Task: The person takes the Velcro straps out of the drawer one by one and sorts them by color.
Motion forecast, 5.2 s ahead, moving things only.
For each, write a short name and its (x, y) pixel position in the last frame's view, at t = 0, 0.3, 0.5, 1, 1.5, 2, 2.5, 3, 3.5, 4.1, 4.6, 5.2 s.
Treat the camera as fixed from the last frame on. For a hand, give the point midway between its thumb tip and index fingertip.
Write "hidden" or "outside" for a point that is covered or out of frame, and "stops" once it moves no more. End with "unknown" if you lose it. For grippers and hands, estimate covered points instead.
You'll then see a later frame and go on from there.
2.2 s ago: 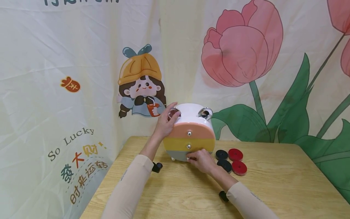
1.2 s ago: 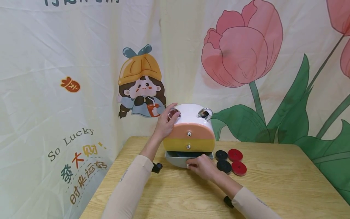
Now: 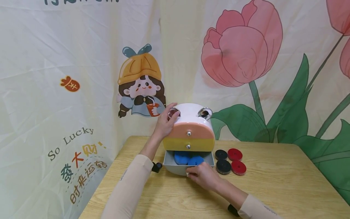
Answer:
right hand: (178, 174) (178, 176) (178, 178) (178, 181) (179, 184) (175, 176) (171, 164) (171, 163) (170, 163) (171, 164) (171, 163) (172, 161)

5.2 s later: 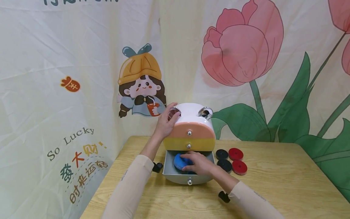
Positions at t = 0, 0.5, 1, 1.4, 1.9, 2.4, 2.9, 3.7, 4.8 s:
blue Velcro strap roll: (182, 161) (184, 161) (190, 158) (198, 155) (210, 150) (224, 149) (235, 149) (249, 151) (252, 155)
right hand: (172, 161) (174, 161) (180, 159) (187, 156) (199, 152) (212, 150) (224, 149) (236, 151) (240, 154)

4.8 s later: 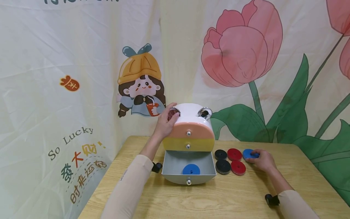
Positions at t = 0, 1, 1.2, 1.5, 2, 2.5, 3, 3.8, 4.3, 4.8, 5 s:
right hand: (239, 154) (229, 143) (224, 143) (219, 143) (209, 145) (195, 153) (184, 163) (181, 170) (180, 169) (180, 167) (178, 167)

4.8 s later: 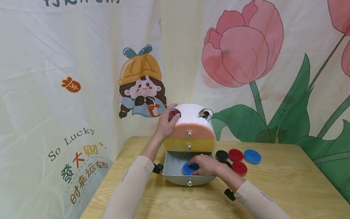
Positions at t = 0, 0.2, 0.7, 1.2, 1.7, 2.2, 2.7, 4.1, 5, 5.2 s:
blue Velcro strap roll: (191, 168) (190, 168) (191, 165) (196, 160) (206, 155) (217, 154) (227, 155) (249, 160) (256, 168) (256, 169)
right hand: (181, 168) (179, 167) (179, 166) (185, 161) (194, 156) (204, 154) (214, 154) (235, 159) (243, 163) (243, 165)

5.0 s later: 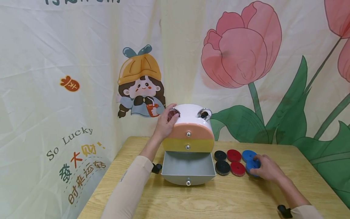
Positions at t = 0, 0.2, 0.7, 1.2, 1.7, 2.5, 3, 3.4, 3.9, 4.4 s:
right hand: (241, 163) (241, 165) (241, 167) (241, 165) (229, 154) (202, 160) (187, 175) (181, 182) stops

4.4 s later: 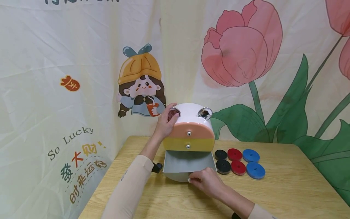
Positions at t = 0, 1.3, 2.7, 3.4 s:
gray bottom drawer: (189, 168) (188, 163) (186, 158) (184, 155)
right hand: (180, 179) (179, 168) (178, 159) (178, 157)

